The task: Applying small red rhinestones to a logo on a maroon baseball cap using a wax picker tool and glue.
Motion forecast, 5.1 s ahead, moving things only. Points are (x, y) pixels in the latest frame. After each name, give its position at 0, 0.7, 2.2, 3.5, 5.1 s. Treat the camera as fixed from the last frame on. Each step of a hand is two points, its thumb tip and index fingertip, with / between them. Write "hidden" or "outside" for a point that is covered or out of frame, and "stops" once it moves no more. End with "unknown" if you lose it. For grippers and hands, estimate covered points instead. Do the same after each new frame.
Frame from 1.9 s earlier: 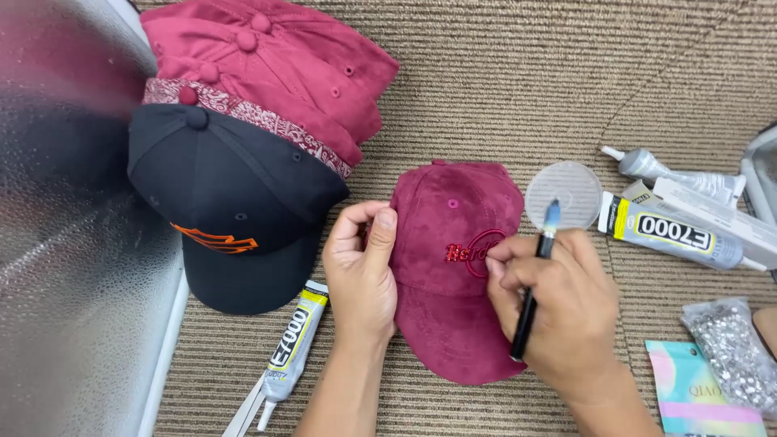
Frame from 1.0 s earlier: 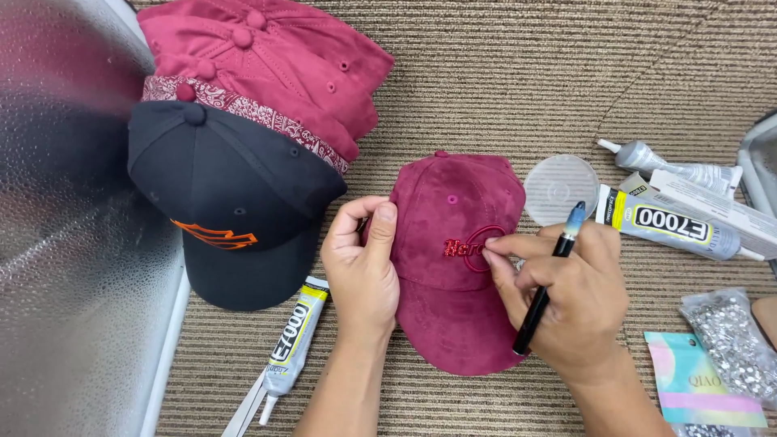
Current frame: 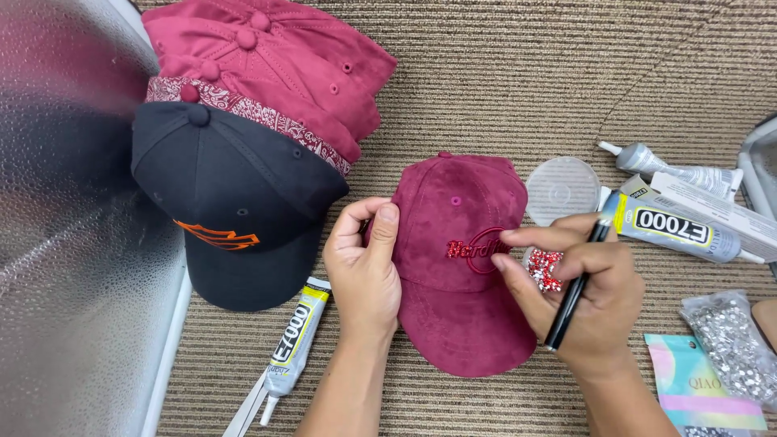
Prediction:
black wax picker pen with blue tip: (582, 273) (527, 281) (616, 266) (584, 285) hidden
left hand: (391, 212)/(393, 208) (395, 213)/(396, 209) (400, 218)/(402, 214) (409, 221)/(406, 219) (392, 217)/(394, 215)
right hand: (500, 261)/(566, 267) (483, 266)/(509, 276) (532, 255)/(602, 258) (523, 268)/(564, 289) (748, 250)/(724, 235)

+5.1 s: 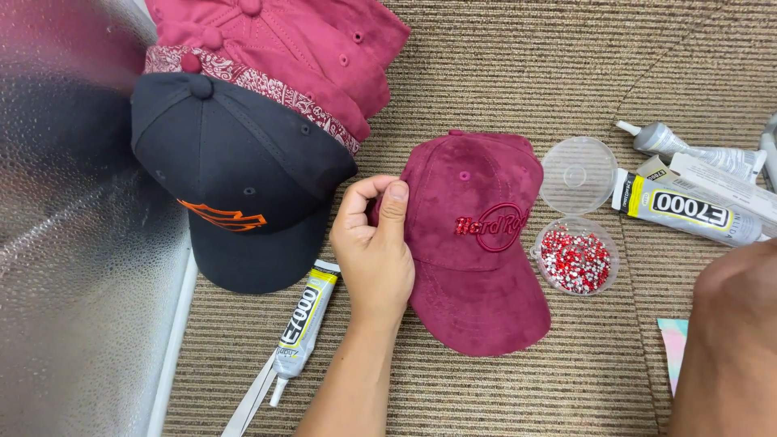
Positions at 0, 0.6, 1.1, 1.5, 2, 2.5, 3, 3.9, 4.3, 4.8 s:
black wax picker pen with blue tip: hidden (760, 219) (691, 219) (687, 220) (679, 221) (695, 215) (763, 199) (604, 267) (598, 269) (590, 270)
left hand: (400, 188)/(402, 187) (394, 191)/(402, 183) (384, 182)/(406, 186) (379, 180)/(402, 182) (382, 178)/(405, 183) (383, 178)/(407, 187) (384, 183)/(410, 192) (384, 175)/(409, 190) stops
right hand: (770, 228)/(745, 213) (725, 213)/(716, 194) (653, 227)/(651, 217) (651, 222)/(652, 220) (644, 224)/(639, 226) (656, 216)/(654, 215) (766, 195)/(750, 187) (549, 258)/(570, 249) (543, 257)/(563, 249) (534, 260)/(554, 252)

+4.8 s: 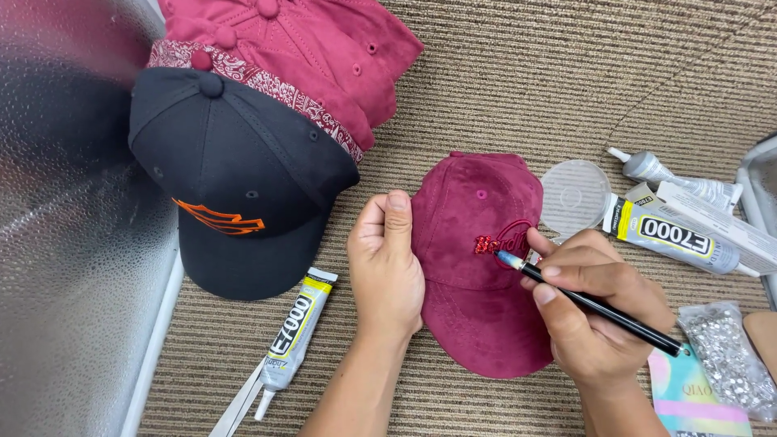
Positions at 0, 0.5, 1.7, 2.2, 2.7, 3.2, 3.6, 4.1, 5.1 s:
maroon Hard Rock baseball cap: (481, 261) (480, 262) (479, 262) (478, 264) (485, 273) (486, 279) (481, 269) (469, 266) (465, 275)
black wax picker pen with blue tip: (589, 302) (592, 298) (595, 286) (603, 279) (594, 278) (591, 266) (589, 292) (465, 418) (496, 432)
left hand: (397, 198)/(418, 217) (396, 199)/(417, 218) (396, 200)/(418, 218) (395, 202)/(417, 217) (404, 208)/(424, 221) (406, 219)/(422, 226) (392, 208)/(419, 222) (384, 207)/(408, 221) (373, 210)/(402, 228)
right hand: (535, 289)/(556, 283) (539, 289)/(561, 281) (548, 282)/(567, 269) (562, 274)/(580, 266) (559, 291)/(574, 268) (559, 277)/(570, 265) (565, 332)/(563, 331) outside outside

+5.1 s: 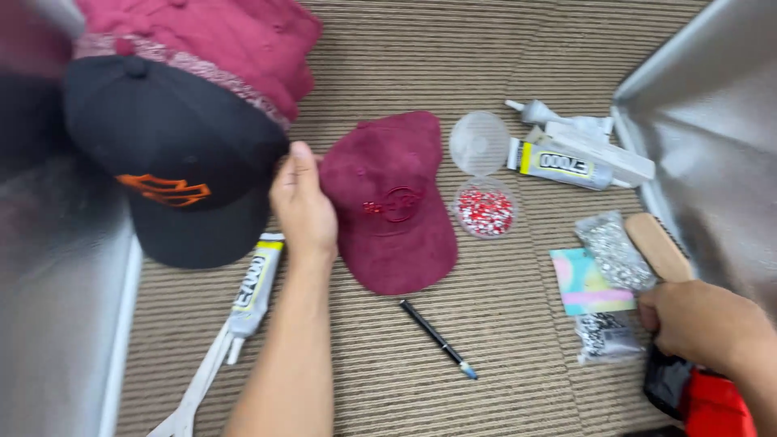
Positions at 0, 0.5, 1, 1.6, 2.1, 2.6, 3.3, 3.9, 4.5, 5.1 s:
small black thread snips: hidden (682, 340) (614, 284) (458, 155) (437, 170) (433, 175) (433, 178) (449, 172) (433, 179) (434, 178)
left hand: (294, 151)/(327, 169) (306, 144)/(331, 175) (354, 155)/(343, 168) (342, 150)/(336, 160) stops
right hand: (678, 339)/(659, 336) (700, 330)/(694, 330) unknown

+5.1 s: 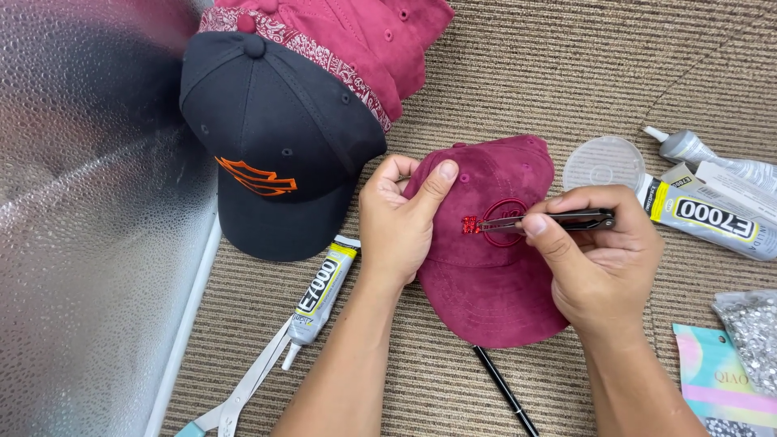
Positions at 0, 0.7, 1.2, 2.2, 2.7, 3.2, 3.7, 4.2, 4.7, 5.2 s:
maroon Hard Rock baseball cap: (486, 240) (476, 199) stops
small black thread snips: (548, 222) (551, 211) (548, 213) (539, 213) (586, 200) (537, 210) (558, 218) (613, 286) (596, 290) (674, 296)
left hand: (448, 171)/(435, 182) (435, 155)/(415, 163) (434, 157)/(417, 166) (434, 159)/(417, 167) (434, 161)/(417, 170) (435, 160)/(420, 169) (435, 160)/(419, 169) (427, 165)/(422, 168) stops
right hand: (533, 226)/(563, 207) (541, 210)/(570, 203) (535, 213)/(543, 199) (526, 215)/(535, 199) (592, 201)/(600, 187) (525, 212)/(532, 194) (557, 222)/(568, 202) (602, 289)/(602, 269) (592, 307)/(594, 287) (674, 308)/(669, 309)

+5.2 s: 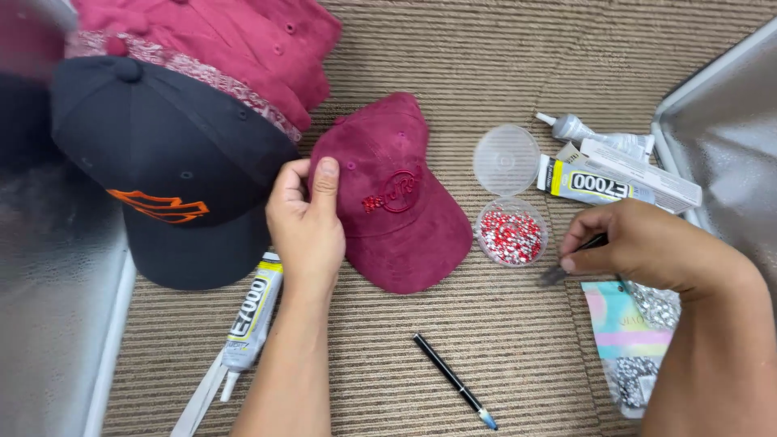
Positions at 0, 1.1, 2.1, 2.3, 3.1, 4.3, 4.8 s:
maroon Hard Rock baseball cap: (390, 194) (397, 205) (398, 197) (402, 210) (404, 213) (389, 215) (379, 204)
black wax picker pen with blue tip: (454, 380) (577, 177) (504, 193) (540, 162) (499, 201) (480, 214) (466, 219)
right hand: (575, 269)/(571, 270) (592, 239)/(593, 164) (496, 186)/(527, 184) (519, 197)/(510, 123) (478, 202)/(465, 189) (448, 215)/(455, 206) (434, 218)/(445, 213)

